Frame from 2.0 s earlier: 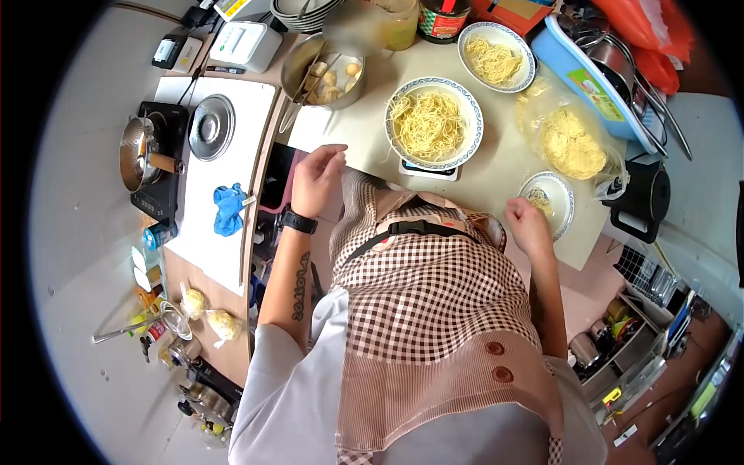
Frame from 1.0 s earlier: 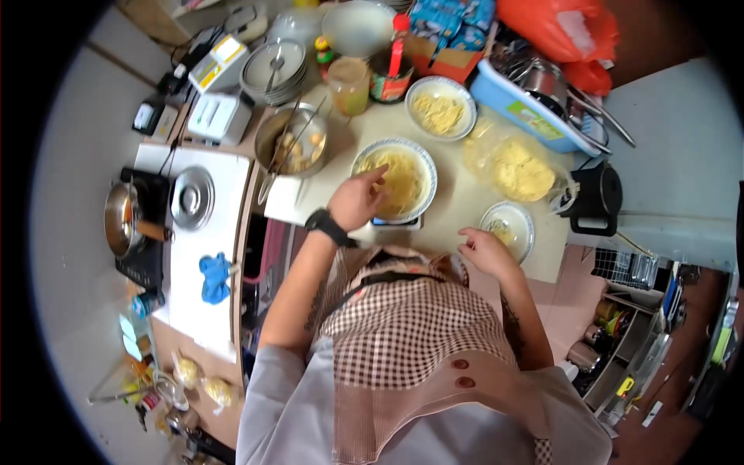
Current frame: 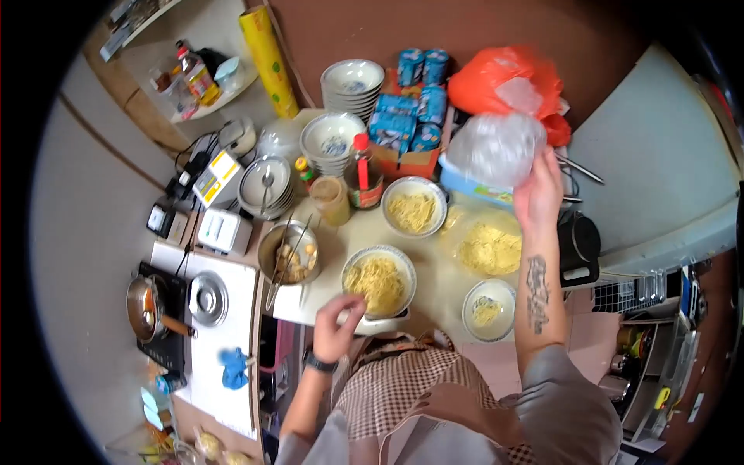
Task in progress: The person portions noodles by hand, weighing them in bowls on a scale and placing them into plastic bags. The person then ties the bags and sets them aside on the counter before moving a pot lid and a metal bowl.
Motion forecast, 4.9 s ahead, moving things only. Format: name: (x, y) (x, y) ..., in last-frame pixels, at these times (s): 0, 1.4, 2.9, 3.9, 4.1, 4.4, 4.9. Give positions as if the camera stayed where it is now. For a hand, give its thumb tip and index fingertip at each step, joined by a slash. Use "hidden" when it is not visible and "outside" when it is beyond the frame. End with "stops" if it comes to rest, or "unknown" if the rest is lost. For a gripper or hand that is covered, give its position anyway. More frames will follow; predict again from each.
clear plastic bag: (494, 149) (377, 317) (333, 335) (337, 323) (354, 309) (373, 292) (365, 300)
portion of yellow noodles: (375, 284) (375, 284) (368, 284) (405, 274) (418, 274) (374, 290) (370, 294)
left hand: (361, 306)/(361, 298) (355, 347)/(354, 351) (311, 358)/(309, 365) (321, 332)/(311, 328) (343, 318)/(331, 313) (395, 325)/(390, 321) (351, 291)/(355, 273)
right hand: (535, 150)/(530, 147) (416, 309)/(402, 312) (366, 287)/(371, 268) (396, 273)/(384, 257) (411, 270)/(393, 256) (382, 284)/(370, 282) (398, 281)/(403, 261)

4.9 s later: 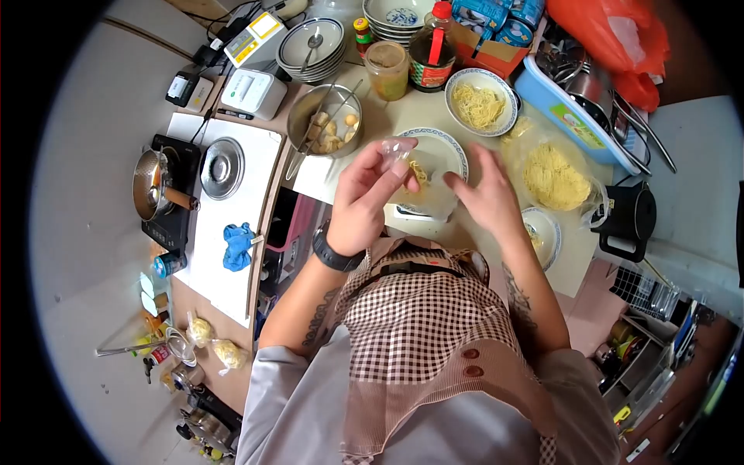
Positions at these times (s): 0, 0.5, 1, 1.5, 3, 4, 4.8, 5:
clear plastic bag: (418, 184) (302, 204) (244, 258) (244, 273) (249, 235) (248, 223) stops
portion of yellow noodles: (418, 180) (308, 209) (247, 256) (241, 273) (249, 234) (246, 221) stops
round steel pot lid: (221, 169) (221, 169) (221, 169) (221, 169) (221, 169) (311, 125) (322, 121) (322, 121)
metal tongs: (314, 129) (314, 129) (276, 162) (251, 198) (372, 109) (308, 114) (321, 103) (308, 108)
left hand: (404, 166)/(413, 145) (279, 241)/(275, 210) (247, 275)/(245, 259) (247, 290)/(245, 276) (249, 258)/(251, 242) (247, 247)/(249, 233) stops
right hand: (455, 174)/(466, 153) (362, 172)/(358, 157) (285, 154)/(286, 152) (254, 186)/(250, 181) (349, 108)/(361, 98) (303, 136)/(310, 112) (313, 102)/(317, 104) (299, 106)/(303, 109)

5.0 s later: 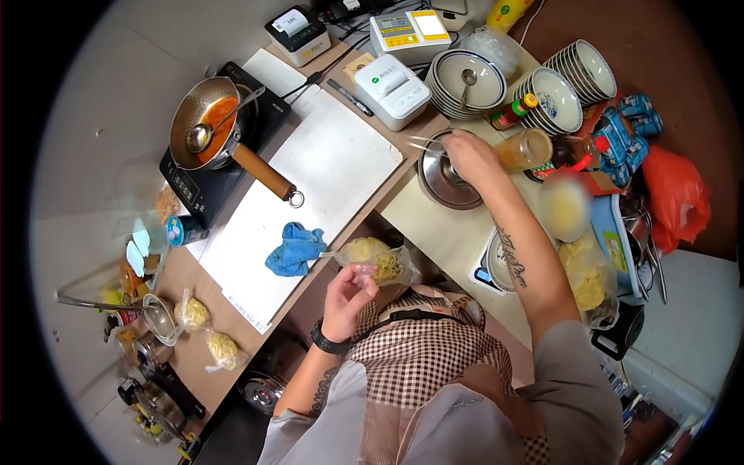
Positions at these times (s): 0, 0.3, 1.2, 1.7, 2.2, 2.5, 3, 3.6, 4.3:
clear plastic bag: (377, 262) (373, 263) (419, 262) (529, 302) (591, 344) (599, 356) (593, 365) (557, 367) (225, 343)
portion of yellow noodles: (375, 259) (369, 260) (417, 260) (529, 302) (581, 342) (599, 356) (577, 365) (550, 374) (225, 344)
metal tongs: (448, 148) (437, 158) (445, 156) stops
left hand: (375, 287)/(375, 269) (368, 290)/(367, 271) (418, 312)/(418, 273) (509, 336)/(517, 302) (598, 349)/(599, 343) (591, 368)/(599, 365) (586, 363)/(604, 353) (571, 344)/(566, 344) (250, 341)/(258, 340)
right hand: (454, 147)/(452, 150) (441, 154)/(436, 155) (440, 274)/(457, 247) (543, 320)/(551, 301) (582, 341)/(581, 335) (577, 351)/(584, 340) (596, 366)/(592, 363) (571, 353)/(575, 347) (385, 411)/(387, 409)

